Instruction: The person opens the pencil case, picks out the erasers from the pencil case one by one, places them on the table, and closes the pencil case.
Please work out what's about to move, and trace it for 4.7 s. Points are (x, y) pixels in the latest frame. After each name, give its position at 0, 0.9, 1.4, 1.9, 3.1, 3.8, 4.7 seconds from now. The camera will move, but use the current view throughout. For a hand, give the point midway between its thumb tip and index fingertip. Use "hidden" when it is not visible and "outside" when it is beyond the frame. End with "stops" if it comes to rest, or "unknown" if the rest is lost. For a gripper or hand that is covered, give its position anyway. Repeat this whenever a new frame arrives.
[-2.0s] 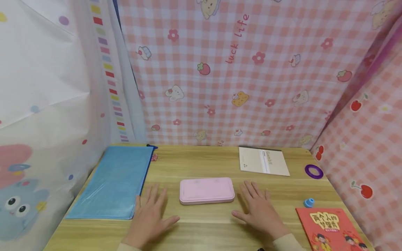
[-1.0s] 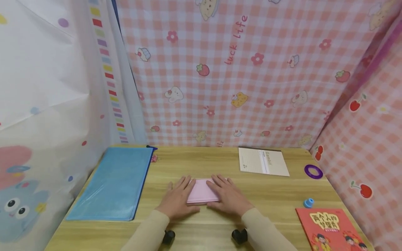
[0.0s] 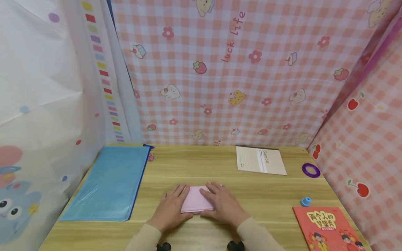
pink pencil case: (197, 199) (195, 213) stops
left hand: (191, 196) (187, 210) (187, 210) (187, 210) (187, 210) (187, 210) (175, 211)
right hand: (199, 197) (197, 213) (197, 213) (197, 212) (197, 212) (197, 211) (217, 214)

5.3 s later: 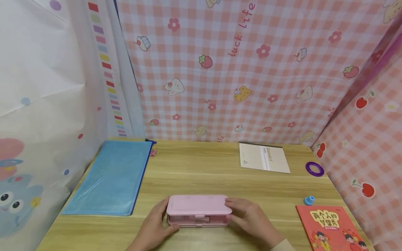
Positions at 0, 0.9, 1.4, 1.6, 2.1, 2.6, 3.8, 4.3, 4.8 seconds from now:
pink pencil case: (199, 211) (199, 208) (199, 204) (199, 202) (199, 202) (199, 202) (197, 203) stops
right hand: (223, 207) (225, 183) (225, 175) (224, 176) (223, 176) (223, 177) (214, 200) (212, 201) (210, 200)

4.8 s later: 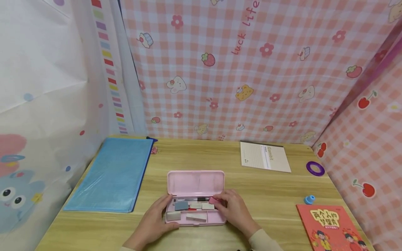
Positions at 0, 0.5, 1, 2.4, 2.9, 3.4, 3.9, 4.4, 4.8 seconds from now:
pink eraser: (214, 201) (214, 200) (241, 189) (258, 186) stops
right hand: (211, 198) (211, 197) (237, 186) (252, 182) (252, 182) (252, 181) (251, 181) (231, 190) (216, 199)

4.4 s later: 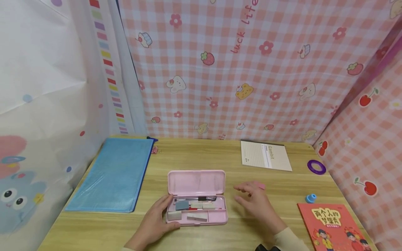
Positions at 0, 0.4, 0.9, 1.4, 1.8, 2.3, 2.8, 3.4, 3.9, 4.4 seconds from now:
small white eraser: (209, 206) (209, 206) (209, 206) (209, 206) (209, 206) (210, 205) (225, 199) (252, 196) (263, 198) (266, 198)
right hand: (232, 189) (216, 198) (211, 203) (209, 203) (209, 203) (210, 202) (223, 196) (249, 193) (261, 194) (262, 194)

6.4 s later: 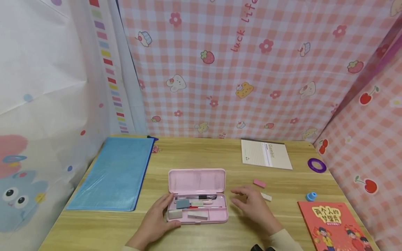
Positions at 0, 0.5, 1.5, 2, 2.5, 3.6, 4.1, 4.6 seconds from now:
small white eraser: (197, 204) (197, 204) (197, 203) (197, 203) (209, 198) (241, 188) stops
right hand: (229, 192) (205, 198) (197, 198) (197, 199) (208, 194) (239, 185) stops

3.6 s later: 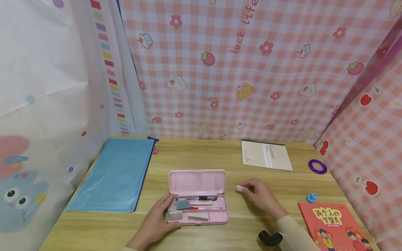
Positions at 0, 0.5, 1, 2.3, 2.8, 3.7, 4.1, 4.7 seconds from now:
right hand: (239, 186) (237, 187) (236, 186) (224, 188) (205, 205) (199, 212) (198, 212) (201, 210)

